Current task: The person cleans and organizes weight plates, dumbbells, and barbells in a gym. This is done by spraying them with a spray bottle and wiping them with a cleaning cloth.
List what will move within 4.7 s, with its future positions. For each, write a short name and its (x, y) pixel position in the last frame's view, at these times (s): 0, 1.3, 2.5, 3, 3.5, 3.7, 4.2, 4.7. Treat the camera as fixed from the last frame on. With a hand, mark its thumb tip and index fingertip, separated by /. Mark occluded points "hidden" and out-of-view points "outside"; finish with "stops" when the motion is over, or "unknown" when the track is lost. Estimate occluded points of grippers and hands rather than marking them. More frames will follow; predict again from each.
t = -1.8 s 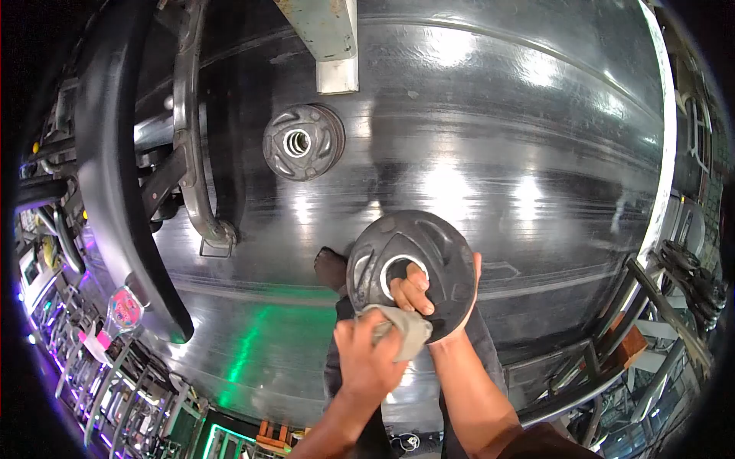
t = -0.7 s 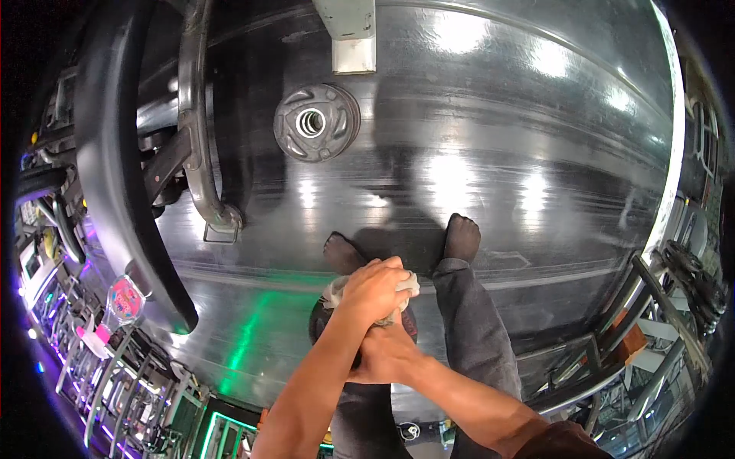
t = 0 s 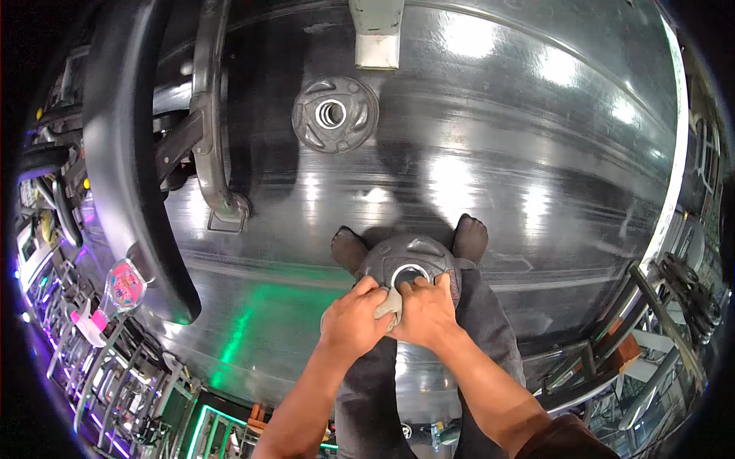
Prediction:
black weight plate: (409, 281) (371, 319) (317, 104) (315, 122) (325, 118) (332, 110) (327, 116) (327, 120)
beige cleaning cloth: (388, 306) (374, 278) (360, 298) (355, 287) (359, 285) (358, 285) (359, 285) (337, 289)
left hand: (391, 313)/(385, 298) (385, 285)/(374, 270) (345, 278)/(354, 278) (339, 266)/(351, 268) (344, 266)/(353, 268) (342, 265)/(351, 266) (344, 267)/(354, 268) (313, 274)/(329, 269)
right hand: (382, 319)/(403, 298) (347, 370)/(363, 330) (307, 156)/(308, 118) (309, 168)/(304, 133) (324, 160)/(314, 121) (326, 152)/(321, 116) (312, 164)/(314, 121) (301, 181)/(301, 152)

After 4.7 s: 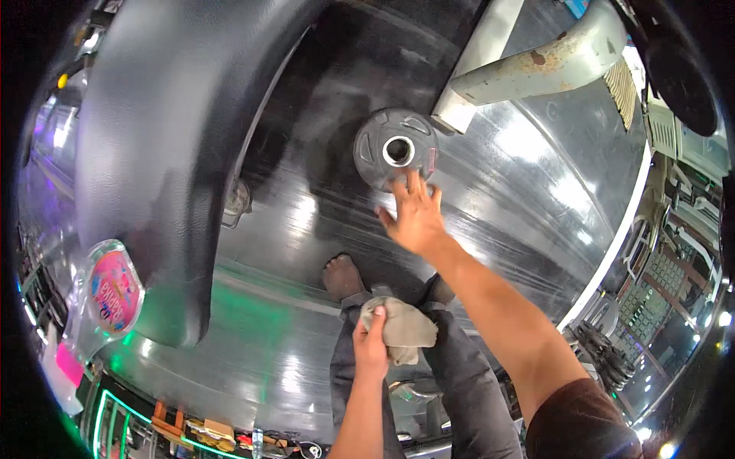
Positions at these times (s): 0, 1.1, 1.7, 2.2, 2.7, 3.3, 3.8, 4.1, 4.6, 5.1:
beige cleaning cloth: (401, 326) outside hidden hidden hidden hidden hidden hidden hidden hidden
left hand: (378, 309)/(386, 305) outside unknown
right hand: (382, 211)/(392, 182) outside unknown

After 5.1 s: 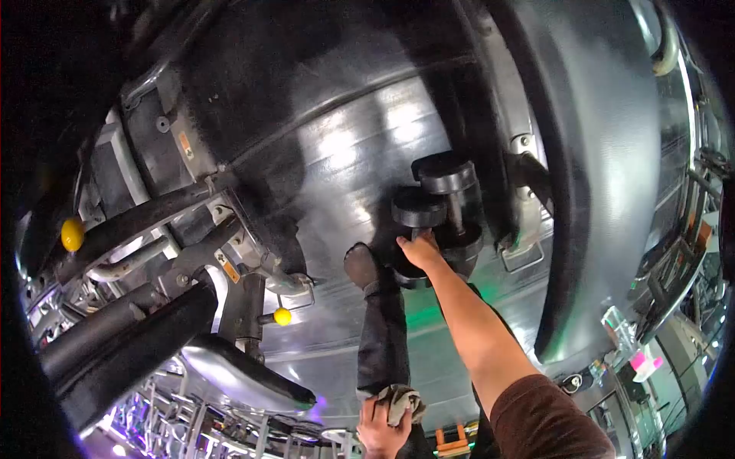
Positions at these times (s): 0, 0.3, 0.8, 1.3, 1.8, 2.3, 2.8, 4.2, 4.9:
beige cleaning cloth: (400, 404) (389, 404) (393, 409) outside hidden hidden hidden hidden hidden
black round-head dumbbell: (418, 235) (417, 236) (425, 290) hidden hidden hidden hidden hidden hidden
right hand: (398, 237)/(419, 223) (400, 225)/(411, 220) (405, 277)/(410, 255) unknown

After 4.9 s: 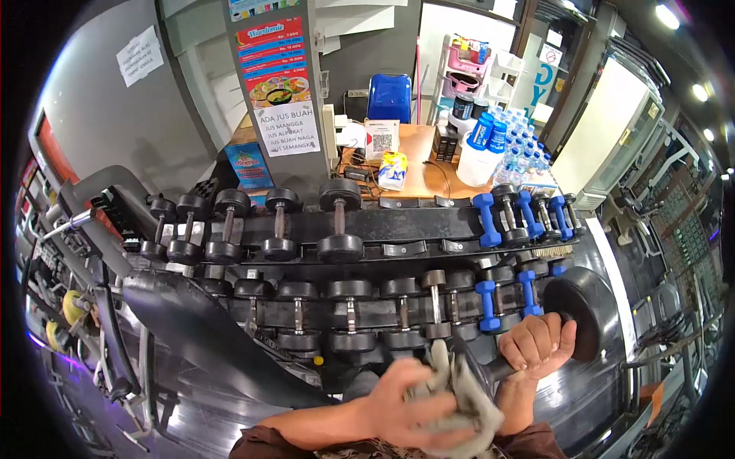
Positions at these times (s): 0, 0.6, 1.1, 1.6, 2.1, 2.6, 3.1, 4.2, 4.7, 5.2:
beige cleaning cloth: (459, 396) (403, 384) (382, 267) (412, 244) (405, 243) (399, 204) (399, 201) (398, 297) (356, 419) (373, 433)
black round-head dumbbell: (523, 350) (488, 315) (483, 269) (502, 290) (489, 275) (490, 281) (483, 276) (460, 261) (413, 214) (403, 215)
left hand: (445, 429)/(464, 412) (408, 342)/(427, 359) (386, 263)/(380, 266) (414, 255)/(416, 245) (404, 250)/(401, 241) (397, 216)/(395, 203) (396, 210)/(391, 200) (389, 300)/(386, 291) (355, 410)/(350, 409) (366, 414)/(361, 414)
right hand: (576, 317)/(556, 346) (535, 287)/(516, 312) (498, 246)/(496, 263) (502, 271)/(500, 289) (486, 259)/(486, 273) (484, 271)/(481, 277) (476, 262)/(475, 275) (449, 250)/(454, 262) (400, 200)/(408, 203) (390, 201)/(396, 205)

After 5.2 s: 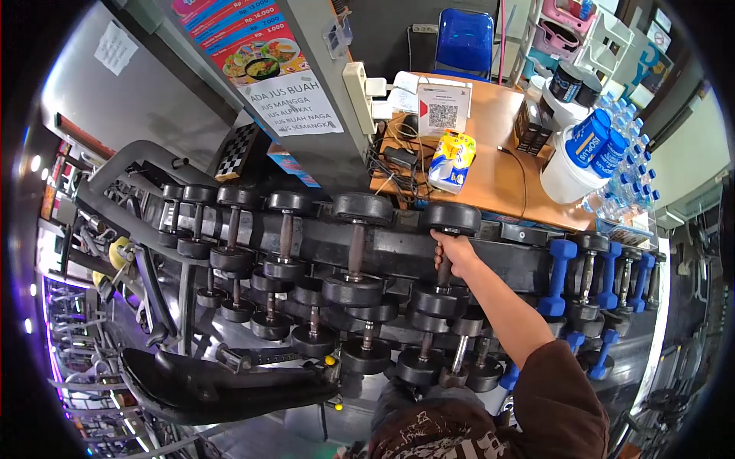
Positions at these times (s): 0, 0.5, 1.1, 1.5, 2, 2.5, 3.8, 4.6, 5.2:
beige cleaning cloth: (354, 452) (336, 412) (317, 438) (306, 449) (339, 458) outside outside outside outside
black round-head dumbbell: hidden hidden hidden (413, 416) (413, 416) (413, 416) (407, 412) outside outside
left hand: (353, 435)/(350, 430) (337, 415)/(335, 408) (313, 442)/(313, 433) (303, 452)/(304, 443) outside/(336, 449) outside/(371, 457) outside outside outside
right hand: (432, 234)/(439, 242) (437, 259)/(454, 248) (382, 416)/(384, 413) outside outside (395, 442)/(398, 442) (407, 406)/(408, 408) outside outside

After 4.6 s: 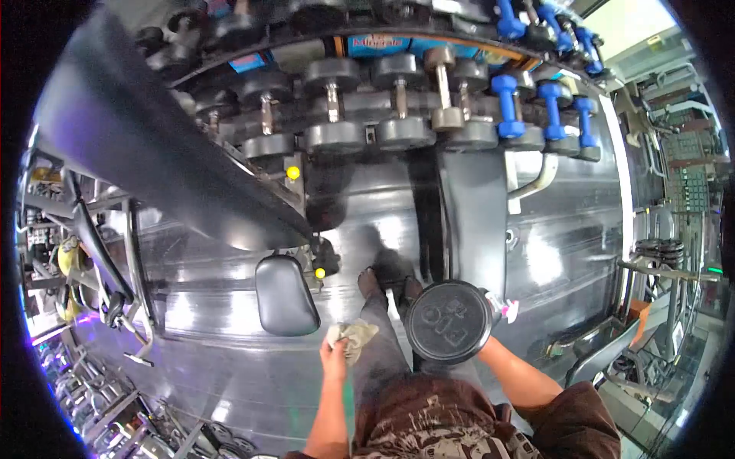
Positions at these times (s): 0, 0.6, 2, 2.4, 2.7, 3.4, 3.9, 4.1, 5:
beige cleaning cloth: (351, 337) (458, 441) hidden (465, 81) outside (351, 30) (333, 61) (349, 29) (345, 40)
black round-head dumbbell: (450, 329) (438, 395) (637, 52) (593, 30) (546, 36) outside outside stops
left hand: (344, 340)/(340, 329) outside (503, 108)/(519, 110) (429, 43)/(436, 69) outside (316, 22)/(327, 30) (303, 52)/(310, 66) (315, 20)/(326, 27) (310, 31)/(323, 37)
right hand: (435, 330)/(429, 306) (420, 402)/(414, 360) (642, 47)/(639, 73) (596, 22)/(599, 38) (539, 22)/(536, 40) outside outside outside outside

